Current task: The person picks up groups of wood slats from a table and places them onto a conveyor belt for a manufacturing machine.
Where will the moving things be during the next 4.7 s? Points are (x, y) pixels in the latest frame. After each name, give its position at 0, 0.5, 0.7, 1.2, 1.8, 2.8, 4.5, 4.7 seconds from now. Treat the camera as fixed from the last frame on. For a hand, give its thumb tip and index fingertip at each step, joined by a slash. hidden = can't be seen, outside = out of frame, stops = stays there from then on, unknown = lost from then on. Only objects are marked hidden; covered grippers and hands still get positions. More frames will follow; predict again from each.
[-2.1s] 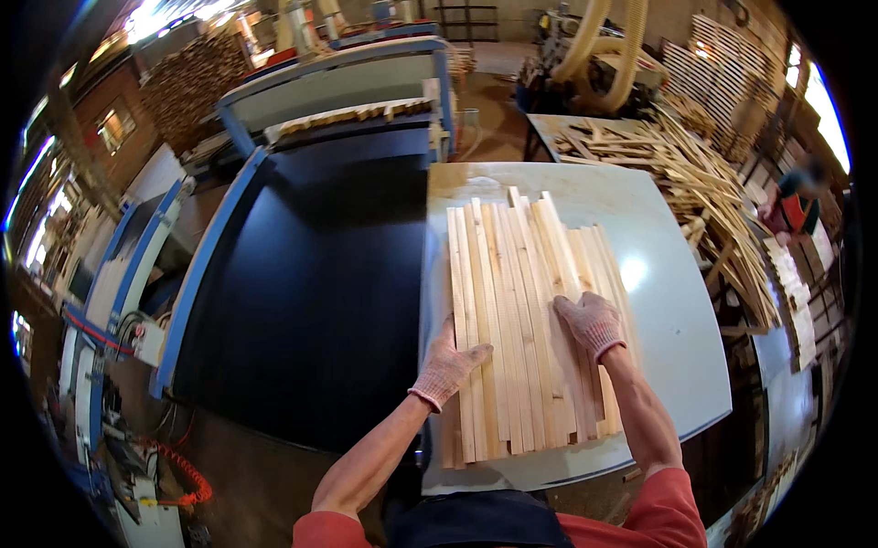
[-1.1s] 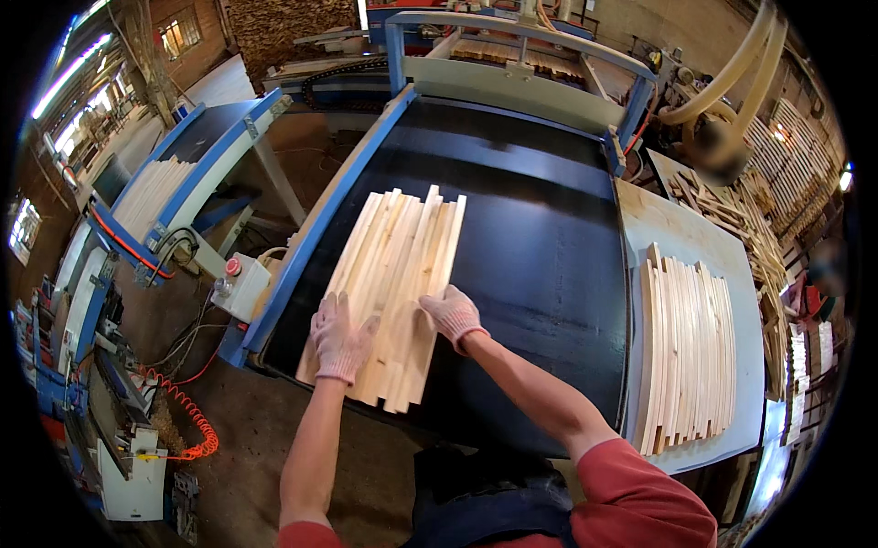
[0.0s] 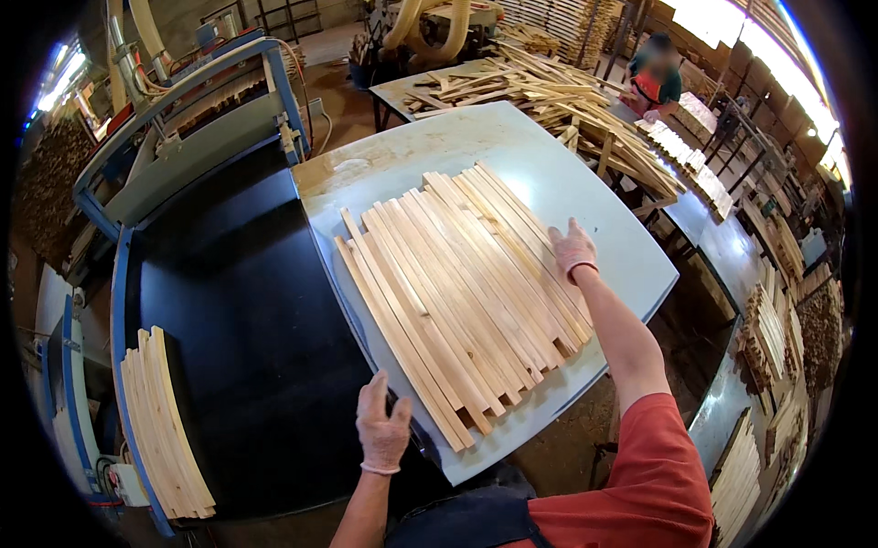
wide bundle of pale wood slats: (464, 295) (439, 300) (347, 345) (252, 392) (263, 386) stops
wide bundle of knotty wood slats: hidden hidden hidden hidden (735, 468) (735, 468) (737, 452) (719, 450)
left hand: (402, 399)/(385, 378) (411, 390)/(366, 369) (310, 431)/(268, 412) (217, 461)/(187, 443) (369, 482)/(382, 460) (527, 448)/(521, 455) (711, 420)/(709, 410) (711, 414)/(711, 401)
right hand: (548, 228)/(566, 223) (509, 245)/(526, 254) (417, 307)/(442, 300) (311, 376)/(327, 367) (444, 502)/(437, 485) (563, 536)/(554, 540) (706, 503)/(702, 507) (715, 495)/(716, 498)

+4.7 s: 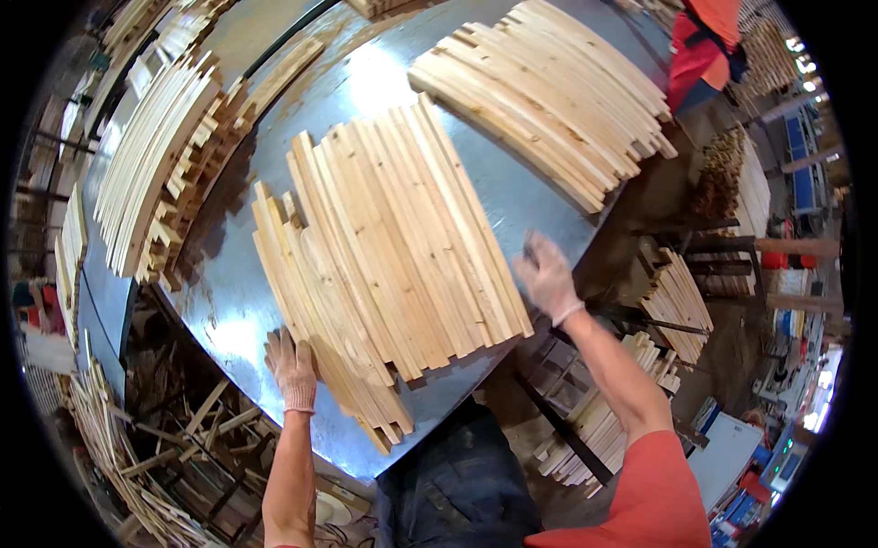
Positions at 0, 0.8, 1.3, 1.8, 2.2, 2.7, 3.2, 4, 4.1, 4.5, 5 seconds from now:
wide bundle of knotty wood slats: (391, 253) (386, 314) (365, 406) outside outside outside outside outside stops
left hand: (304, 347)/(283, 333) (328, 375)/(323, 359) (326, 462)/(317, 436) outside outside outside outside outside outside outside outside
right hand: (516, 261)/(529, 231) (479, 298)/(489, 274) (468, 372)/(466, 342) (304, 518)/(294, 499) outside outside outside outside outside outside outside

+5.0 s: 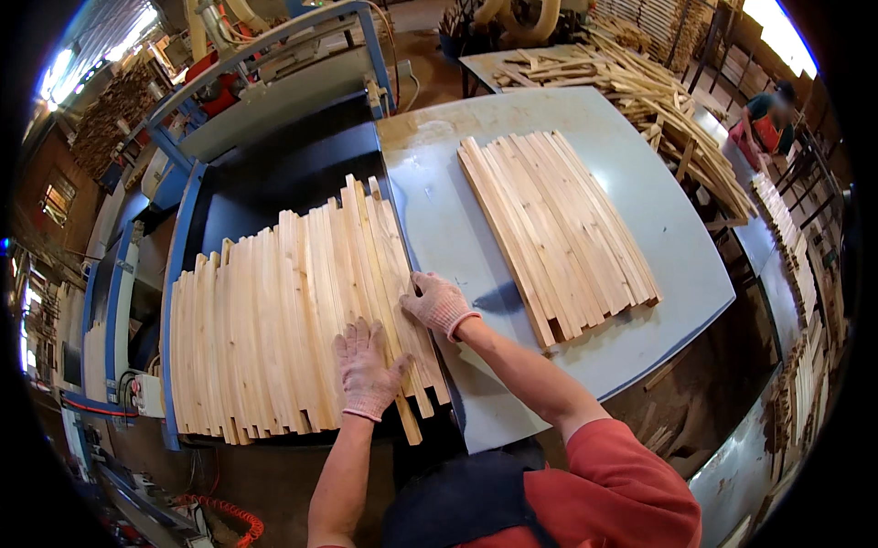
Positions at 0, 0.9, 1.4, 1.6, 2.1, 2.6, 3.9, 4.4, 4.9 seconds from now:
narrow bundle of uneven wood slats: (387, 301) (366, 310) (366, 310) (366, 310) (366, 310) (366, 310) hidden hidden hidden
single pale wood slat: hidden (404, 305) (434, 285) (479, 271) (484, 249) (489, 251) (489, 251) (489, 251) hidden
left hand: (407, 356)/(374, 323) (290, 397)/(277, 375) (164, 409)/(138, 408) (168, 393)/(151, 388) (175, 393)/(163, 382) (353, 471)/(367, 467) (493, 449)/(479, 446) (556, 412)/(538, 417) (647, 354)/(635, 353)
right hand: (402, 298)/(417, 281) (448, 394)/(455, 349) (478, 368)/(488, 329) (517, 352)/(524, 326) (518, 319)/(535, 303) (491, 378)/(506, 349) (579, 513)/(577, 513) (563, 525)/(562, 522) (658, 473)/(650, 473)

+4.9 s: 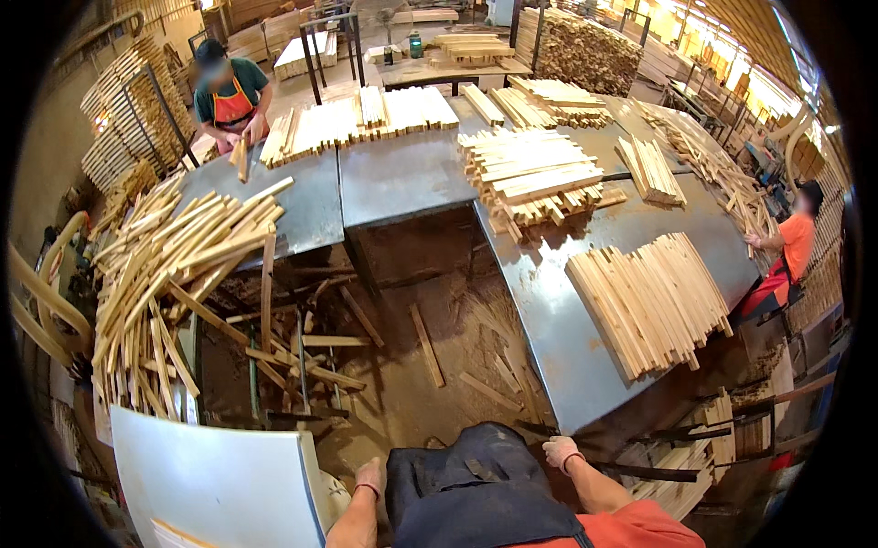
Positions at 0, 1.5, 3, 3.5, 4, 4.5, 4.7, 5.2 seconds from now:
narrow bundle of yellowish wood slats: (372, 105) (372, 105) (378, 100) (388, 123) (389, 128) (389, 129) (391, 128) (411, 119)
left hand: (376, 461)/(375, 465) (374, 159)/(361, 161) (391, 112)/(372, 107) (392, 139)/(377, 128) (374, 144)/(376, 148) (376, 148)/(382, 152) (385, 141)/(384, 149) (399, 134)/(396, 141)
right hand: (539, 444)/(535, 448) (425, 205)/(426, 211) (441, 181)/(438, 188) (402, 151)/(410, 153) (399, 146)/(402, 151) (397, 136)/(402, 139) (397, 136)/(403, 138) (410, 138)/(424, 145)

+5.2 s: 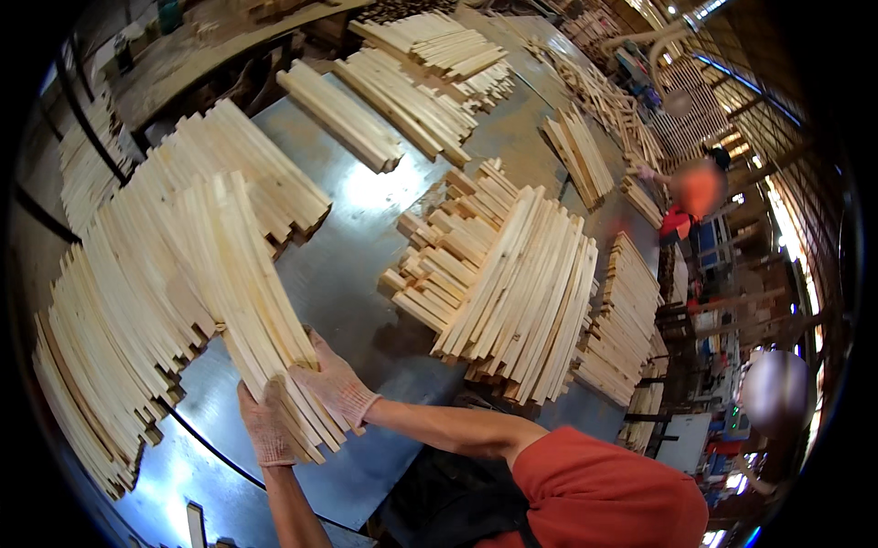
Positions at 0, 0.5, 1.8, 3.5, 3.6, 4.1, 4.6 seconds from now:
narrow bundle of yellowish wood slats: (254, 308) (497, 248) (498, 248) (520, 204) (550, 226) stops
wide bundle of pale wood slats: (144, 274) (144, 274) (144, 274) (144, 274) (144, 274) (144, 274) (135, 302)
left hand: (273, 379)/(260, 369) (475, 321)/(455, 294) (452, 271)/(427, 247) (464, 280)/(428, 256) (391, 339)/(356, 330) (196, 427)/(174, 438) (169, 409)/(154, 419)
right hand: (295, 366)/(310, 331) (481, 316)/(484, 286) (478, 299)/(488, 286) (553, 254)/(565, 218) (512, 259)/(522, 218) (268, 354)/(265, 306) (237, 311)/(246, 261)

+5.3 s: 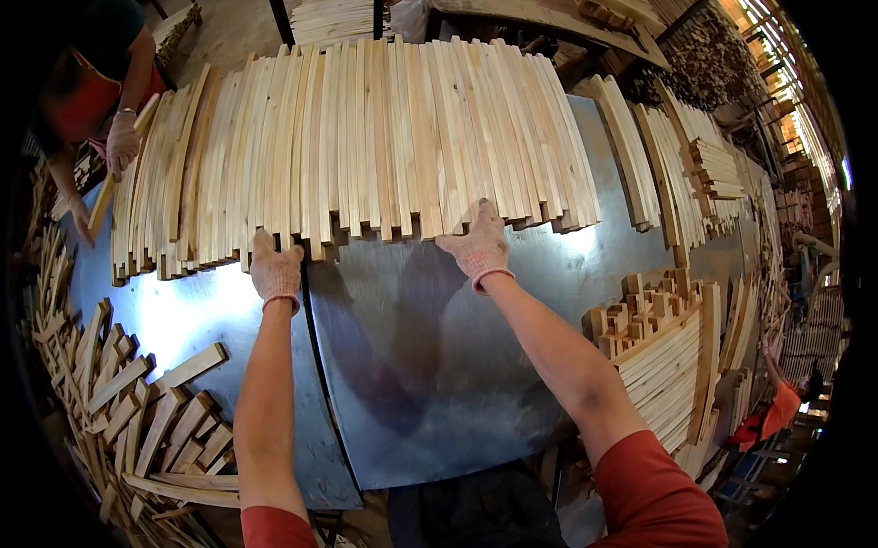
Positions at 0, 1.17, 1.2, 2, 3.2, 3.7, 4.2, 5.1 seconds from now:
wide bundle of pale wood slats: (373, 144) (425, 428) (424, 427) (440, 468) outside outside outside outside
left hand: (295, 250)/(262, 233) (346, 499)/(323, 482) (337, 487)/(314, 471) (344, 475)/(336, 454) outside outside outside unknown
right hand: (442, 239)/(486, 205) (510, 450)/(529, 422) (513, 438)/(533, 409) (497, 467)/(508, 444) outside outside outside outside

